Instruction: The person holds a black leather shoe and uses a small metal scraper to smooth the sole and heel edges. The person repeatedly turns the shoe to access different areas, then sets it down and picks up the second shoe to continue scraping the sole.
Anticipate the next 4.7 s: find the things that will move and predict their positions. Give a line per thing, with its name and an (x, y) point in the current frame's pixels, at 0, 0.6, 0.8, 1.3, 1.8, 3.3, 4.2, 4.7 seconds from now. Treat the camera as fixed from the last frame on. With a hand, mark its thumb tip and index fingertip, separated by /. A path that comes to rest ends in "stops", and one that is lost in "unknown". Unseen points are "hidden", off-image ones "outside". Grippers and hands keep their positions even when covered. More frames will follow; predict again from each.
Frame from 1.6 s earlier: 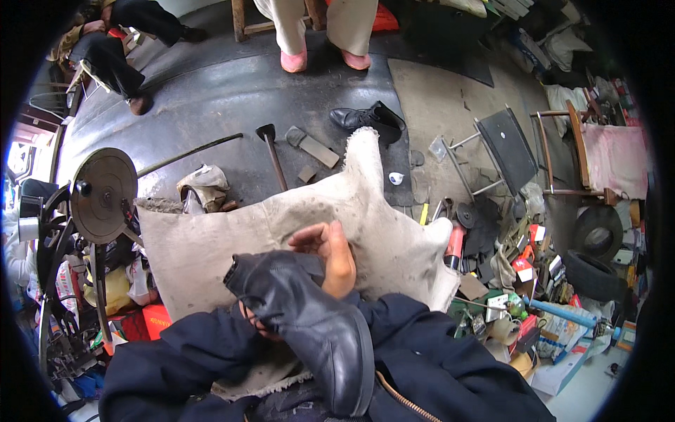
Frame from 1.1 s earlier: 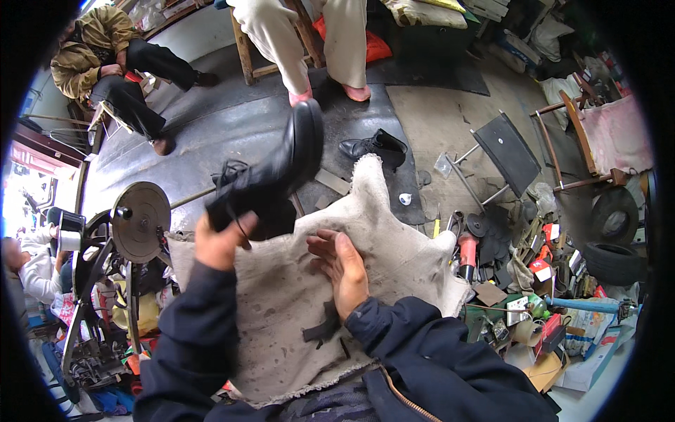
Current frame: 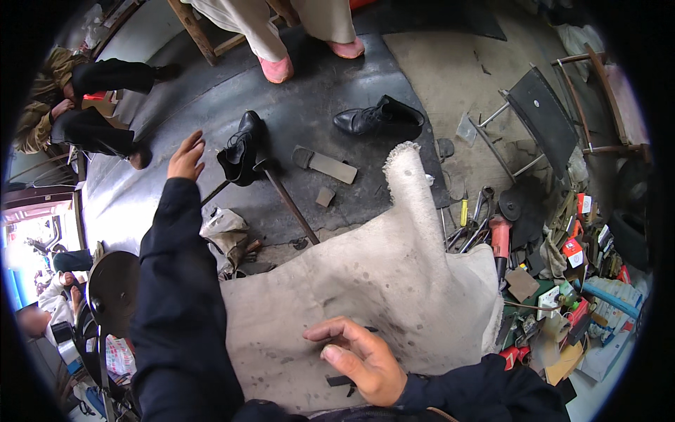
black leather lace-up ankle boot: (380, 119) (380, 119) (380, 119) (378, 101) (572, 244) (352, 409) (384, 353) (358, 341)
black rubber scrap: (343, 381) (343, 381) (343, 381) (343, 381) (348, 363) (435, 162) stops
left hand: (206, 153)/(204, 137) (233, 379)/(222, 355) (230, 375)/(221, 355) (230, 371)/(221, 348) (334, 394)/(327, 382) outside outside (371, 396)/(364, 353)
right hand: (329, 351)/(313, 335) (425, 151)/(421, 138) (410, 140)/(408, 116) (408, 94)/(418, 85) (635, 268)/(627, 256) (516, 345)/(517, 337) (498, 325)/(510, 324) (495, 320)/(511, 311)

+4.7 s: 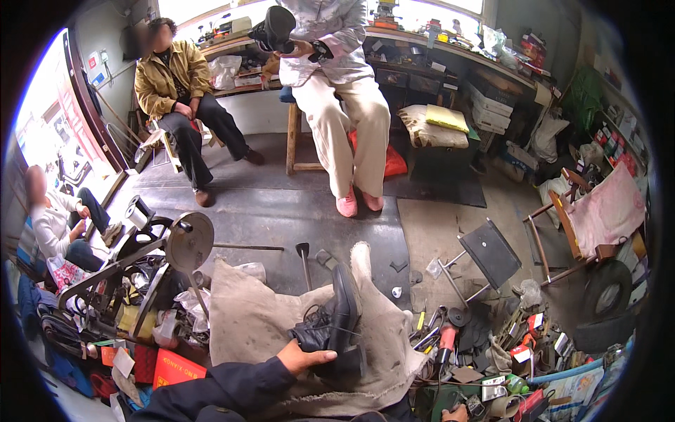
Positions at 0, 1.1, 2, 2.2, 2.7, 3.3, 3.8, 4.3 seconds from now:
black leather lace-up ankle boot: (334, 327) (347, 287) (350, 281) (348, 289) (338, 280) (345, 288) (348, 292) (341, 267)
flat metal scraper blade: hidden (410, 296) (417, 294) (414, 303) (400, 291) (389, 291) (386, 294) (412, 283)
left hand: (335, 355)/(336, 333) (352, 291)/(354, 285) (351, 287)/(358, 276) (347, 284)/(351, 283) (335, 275)/(341, 274) (323, 275)/(331, 274) (339, 277)/(347, 279) (339, 285)/(347, 264)
right hand: (441, 410)/(457, 406) (426, 273)/(408, 268) (428, 269)/(419, 259) (434, 275)/(417, 271) (391, 276)/(383, 276) (371, 292)/(370, 289) (372, 284)/(369, 285) (427, 257)/(408, 254)

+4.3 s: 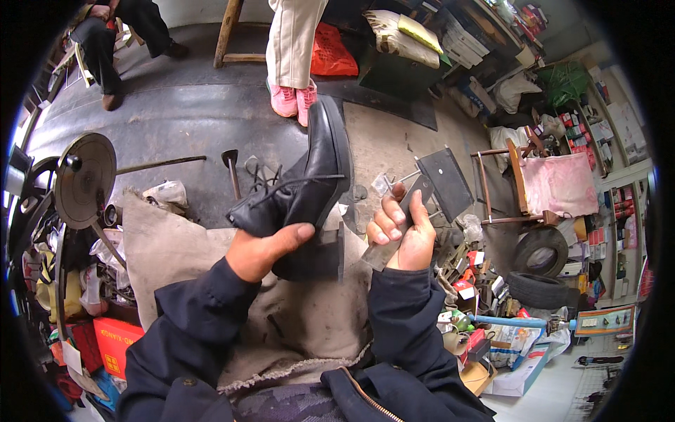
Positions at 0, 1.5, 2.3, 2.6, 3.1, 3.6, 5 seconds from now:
black leather lace-up ankle boot: (301, 195) (313, 176) (320, 174) (322, 173) (323, 178) stops
flat metal scraper blade: (399, 224) (383, 175) (384, 170) (390, 167) (387, 169) (389, 178) (385, 186)
left hand: (307, 231)/(312, 194) (321, 182)/(325, 183) (329, 171)/(334, 179) (331, 175)/(332, 179) (334, 174)/(333, 181) (337, 175)/(339, 170) (338, 175)/(337, 172)
right hand: (420, 192)/(397, 185) (414, 147)/(388, 137) (415, 144)/(392, 144) (418, 143)/(393, 142) (419, 141)/(394, 150) (421, 147)/(401, 160) (410, 150)/(400, 168)

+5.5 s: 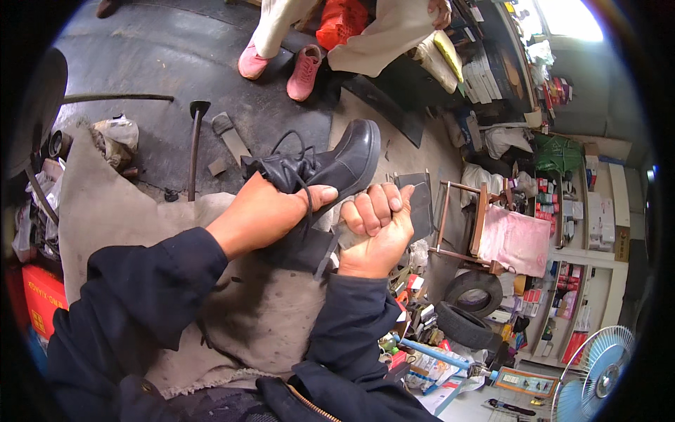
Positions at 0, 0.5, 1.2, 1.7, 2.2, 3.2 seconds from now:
right hand: (416, 188)/(400, 207) (417, 193)/(398, 213) (429, 194)/(405, 198) (421, 189)/(401, 204) (421, 197)/(401, 214) (431, 194)/(405, 202)

